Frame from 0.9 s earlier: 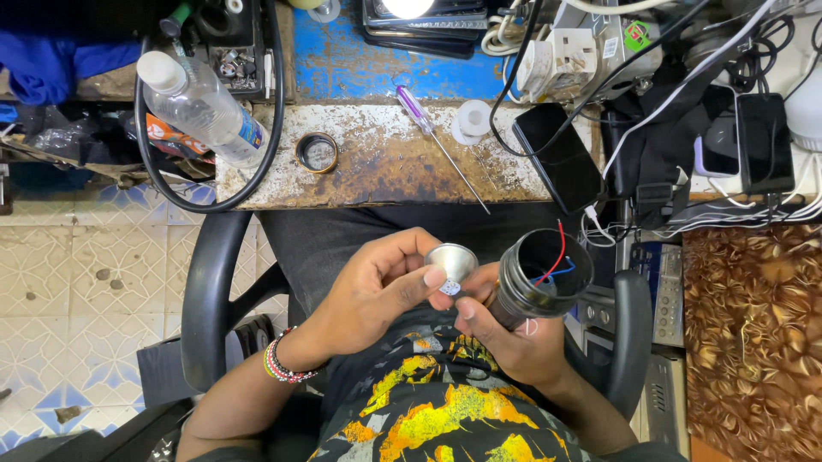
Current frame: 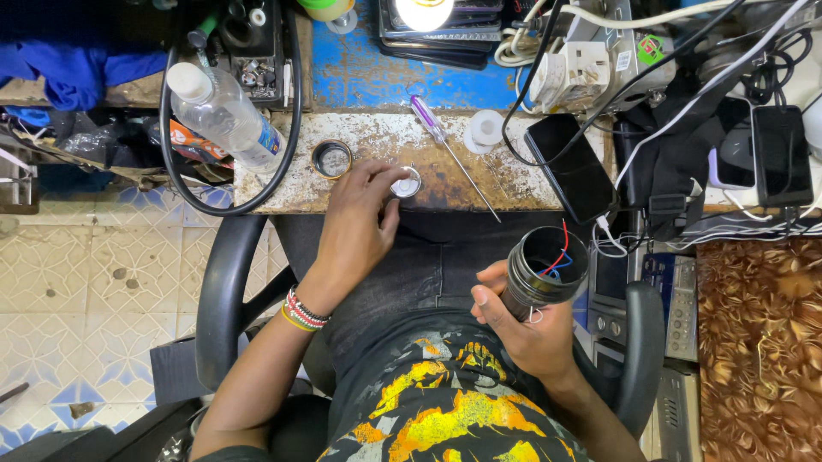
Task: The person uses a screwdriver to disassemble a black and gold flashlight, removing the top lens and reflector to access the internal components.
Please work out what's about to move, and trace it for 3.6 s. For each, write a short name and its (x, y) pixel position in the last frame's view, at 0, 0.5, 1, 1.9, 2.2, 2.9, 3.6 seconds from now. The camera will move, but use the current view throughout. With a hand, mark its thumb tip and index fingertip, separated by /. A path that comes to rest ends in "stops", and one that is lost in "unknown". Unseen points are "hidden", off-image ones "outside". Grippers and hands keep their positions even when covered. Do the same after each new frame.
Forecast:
black flashlight body with wires and battery: (539, 275) (468, 276) (465, 316) (441, 311) (449, 308) (462, 287) (478, 300)
black flashlight casing half: hidden hidden hidden hidden (427, 297) (419, 275) (390, 260)
left hand: (389, 204)/(407, 174) (465, 303)/(496, 244) (479, 352)/(481, 284) (437, 270)/(447, 274) (438, 276)/(436, 269) (413, 234)/(436, 207) (375, 202)/(417, 199)
right hand: (476, 291)/(479, 280) (449, 326)/(452, 333) (446, 347)/(444, 338) (453, 291)/(461, 266) (473, 289)/(483, 272) (499, 272)/(497, 243) (526, 287)/(518, 252)

